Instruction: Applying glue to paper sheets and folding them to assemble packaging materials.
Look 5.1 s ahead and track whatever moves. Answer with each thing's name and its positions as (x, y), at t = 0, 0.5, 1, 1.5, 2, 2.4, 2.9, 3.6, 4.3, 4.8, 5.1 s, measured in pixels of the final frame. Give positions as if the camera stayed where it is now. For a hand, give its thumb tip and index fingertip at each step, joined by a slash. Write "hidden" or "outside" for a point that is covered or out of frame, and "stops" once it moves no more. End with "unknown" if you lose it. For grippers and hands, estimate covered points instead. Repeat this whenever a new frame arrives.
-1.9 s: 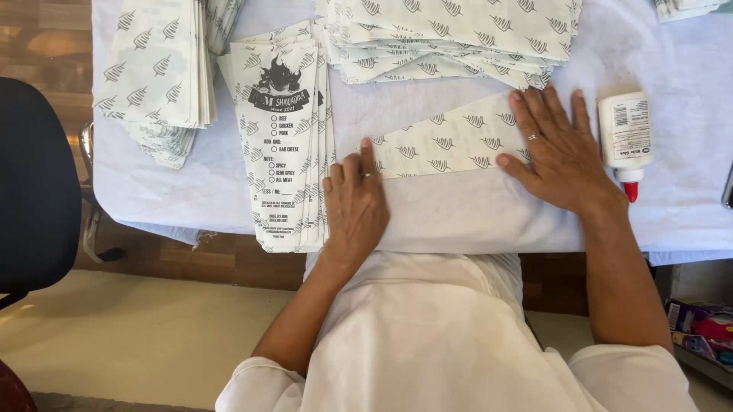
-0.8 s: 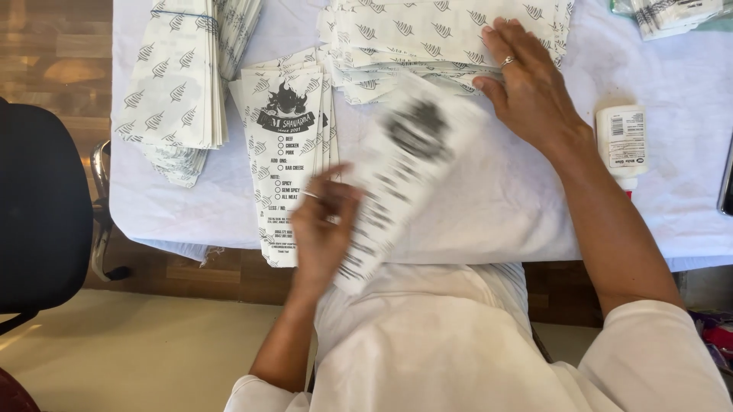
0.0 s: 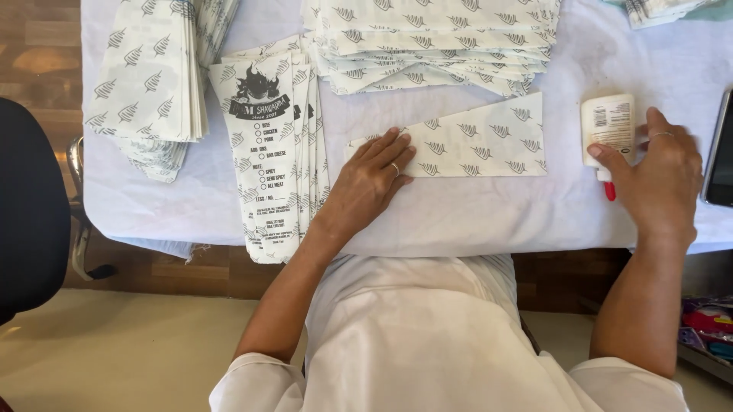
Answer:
white glue bottle with red tip: (608, 137) (590, 164) (556, 156) (623, 161) (487, 165) (401, 168) (607, 147) (603, 137) stops
left hand: (410, 174)/(412, 150) (395, 149)/(391, 157) (390, 146)/(388, 148) (391, 147)/(388, 152) (389, 144)/(390, 144) (390, 144)/(392, 144) (401, 180)/(399, 174) (371, 179)/(375, 172) (375, 174)/(396, 174) (395, 195)/(399, 178) (395, 186)/(399, 177)
right hand: (596, 150)/(645, 127) (568, 178)/(605, 161) (530, 167)/(566, 153) (605, 161)/(647, 156) (467, 180)/(499, 158) (392, 182)/(413, 159) (604, 135)/(620, 111) (503, 168)/(498, 167) (517, 169)/(477, 172) (448, 168)/(464, 161) (456, 167)/(472, 103)

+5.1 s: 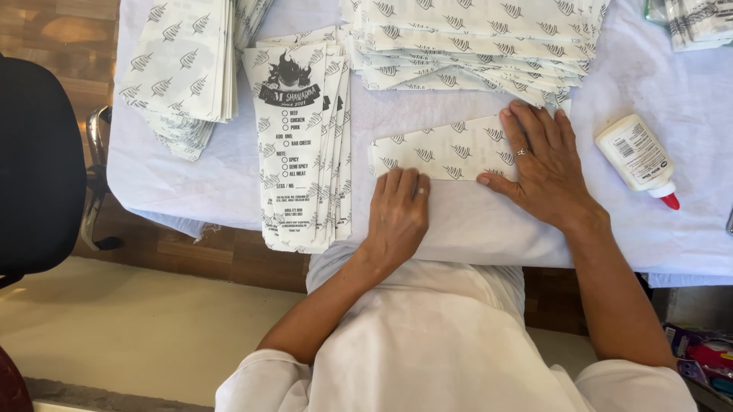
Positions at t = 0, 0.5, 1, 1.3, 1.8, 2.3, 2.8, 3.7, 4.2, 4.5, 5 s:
white glue bottle with red tip: (637, 158) (637, 158) (637, 158) (637, 158) (637, 158) (637, 158) (637, 158) (697, 182) (533, 180) (643, 184) (638, 186)
printed paper shawarma wrapper: (472, 149) (471, 149) (474, 150) (463, 172) (461, 175) (469, 230) (293, 145) stops
printed paper shawarma wrapper: hidden hidden hidden hidden hidden hidden (471, 82) (491, 154) (485, 158) stops
left hand: (418, 187)/(423, 178) (405, 163)/(393, 131) (459, 186)/(464, 145) (459, 231)/(451, 169) (466, 256)/(465, 183) (450, 240)/(465, 231) (277, 150)/(260, 131) (425, 174)/(429, 165) (414, 152)/(415, 152) stops
right hand: (482, 175)/(505, 112) (486, 176)/(507, 111) (449, 226)/(475, 146) (452, 246)/(469, 161) (472, 264)/(489, 196) (542, 97)/(551, 77) (510, 113)/(497, 106) (659, 183)/(705, 174) (510, 191)/(543, 176) (617, 186)/(660, 178) (614, 187)/(653, 182)

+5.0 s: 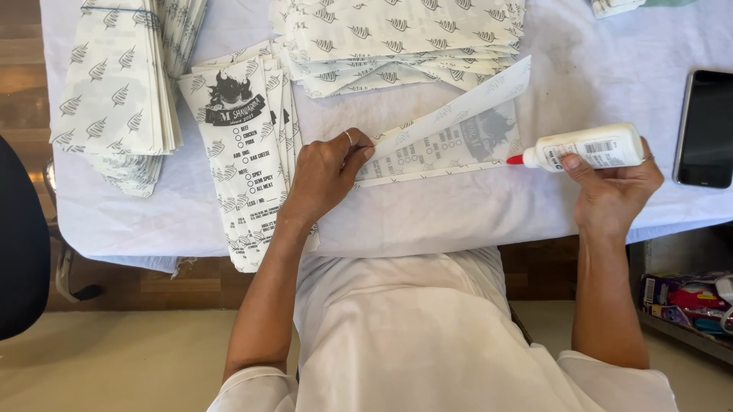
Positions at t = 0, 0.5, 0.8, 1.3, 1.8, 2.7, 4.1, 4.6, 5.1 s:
white glue bottle with red tip: (583, 151) (408, 172) (360, 178) (585, 132) (583, 145) stops
printed paper shawarma wrapper: (435, 147) (426, 139) (435, 137) (429, 146) (428, 144) (426, 145) (427, 142) (426, 144) (437, 197)
left hand: (366, 149)/(367, 153) (357, 143)/(362, 146) (355, 143)/(361, 145) (378, 179)/(376, 178) (366, 175)/(368, 178) (356, 180)/(363, 182) (382, 158)/(374, 143) (389, 175)/(402, 137) (416, 231)/(435, 209)
right hand: (563, 155)/(598, 145) (415, 180)/(438, 161) (376, 187)/(394, 163) (598, 120)/(619, 94) (479, 166)/(479, 167) (481, 161)/(483, 170) (445, 169)/(471, 96) (410, 235)/(423, 145) (517, 142)/(546, 105)

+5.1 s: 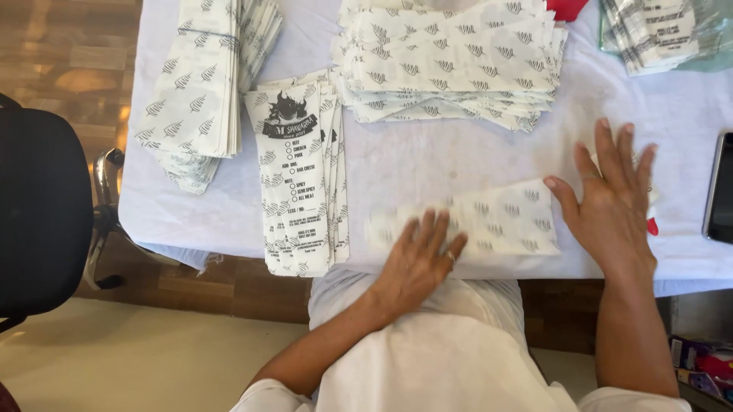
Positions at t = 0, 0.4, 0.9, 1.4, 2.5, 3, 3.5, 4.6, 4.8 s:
white glue bottle with red tip: (645, 201) (645, 201) (645, 201) (667, 183) (641, 195) (573, 193) (443, 199) (628, 179) (628, 179)
printed paper shawarma wrapper: (467, 223) (353, 160) (288, 169) stops
printed paper shawarma wrapper: hidden (462, 57) (457, 175) (465, 171) (475, 178) (470, 180) (464, 170) stops
left hand: (443, 254)/(465, 234) (329, 182)/(309, 159) (352, 176)/(358, 168) (438, 205)/(433, 185) (423, 175)/(414, 175) (420, 166)/(412, 175) (411, 161)/(413, 166) (435, 200)/(440, 180) (435, 199)/(439, 179)
right hand: (550, 180)/(580, 148) (476, 110)/(483, 61) (504, 200)/(510, 182) (646, 181)/(675, 179) (630, 197)/(669, 201) (560, 198)/(590, 192) (437, 211)/(459, 197) (475, 214)/(466, 193) (477, 213)/(469, 190)

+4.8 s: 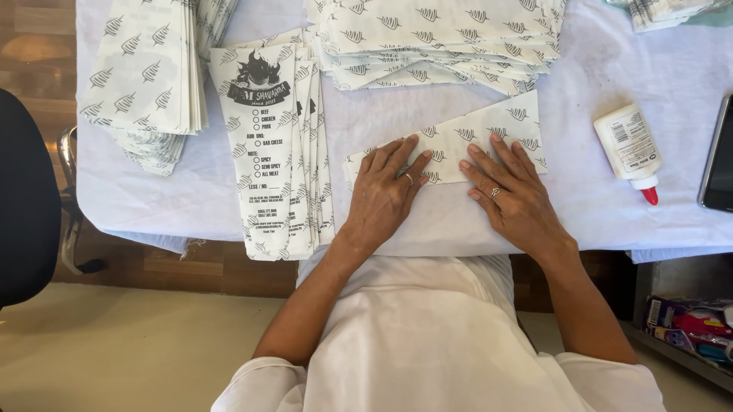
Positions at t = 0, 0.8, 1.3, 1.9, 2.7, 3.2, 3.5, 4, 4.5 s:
white glue bottle with red tip: (628, 148) (628, 148) (628, 148) (628, 148) (628, 148) (628, 148) (628, 148) (629, 147) (583, 167)
printed paper shawarma wrapper: (452, 148) (450, 149) (449, 150) (444, 151) (452, 173) (312, 145) (279, 160) stops
printed paper shawarma wrapper: hidden hidden hidden hidden hidden (455, 13) (460, 97) (467, 142) (465, 147)
left hand: (425, 175)/(428, 152) (422, 176)/(428, 151) (405, 172)/(414, 147) (445, 195)/(404, 135) (458, 238)/(447, 197) (286, 165)/(269, 153) (248, 176)/(243, 153) (423, 177)/(420, 165) (405, 154)/(400, 160)
right hand: (469, 188)/(460, 163) (482, 179)/(474, 165) (485, 175)/(504, 99) (485, 174)/(507, 98) (547, 176)/(562, 158) (483, 58)/(485, 11) (501, 112)/(490, 114) (625, 164)/(683, 129) (576, 177)/(598, 164)

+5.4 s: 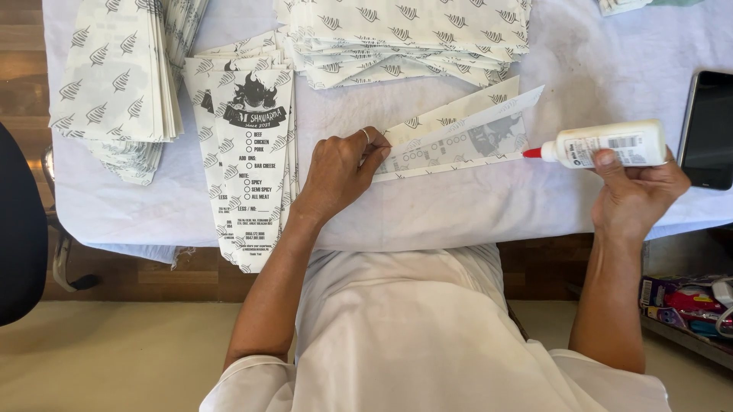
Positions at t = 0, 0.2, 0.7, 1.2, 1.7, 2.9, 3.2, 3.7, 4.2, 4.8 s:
white glue bottle with red tip: (604, 147) (560, 151) (420, 166) (518, 138) (592, 139) (592, 139) (592, 139) (592, 139) (592, 139) (584, 132)
printed paper shawarma wrapper: (444, 137) (442, 139) (433, 132) (430, 138) (434, 139) (427, 141) (428, 139) (429, 140) (428, 204) (240, 158)
printed paper shawarma wrapper: hidden hidden hidden hidden hidden hidden hidden hidden (417, 19) (441, 137)
left hand: (379, 148)/(377, 154) (380, 144)/(380, 151) (376, 138)/(378, 136) (383, 176)/(385, 167) (390, 173)/(389, 179) (477, 168)/(456, 118) (418, 215)/(362, 152) (461, 236)/(436, 159) (392, 220)/(396, 210) (314, 155)/(309, 136)
right hand: (596, 148)/(613, 146) (554, 154)/(576, 139) (420, 176)/(434, 156) (525, 136)/(542, 123) (513, 162)/(512, 154) (464, 155)/(472, 89) (462, 158)/(474, 86) (501, 141)/(485, 100) (444, 65)/(445, 22) (572, 132)/(580, 123)

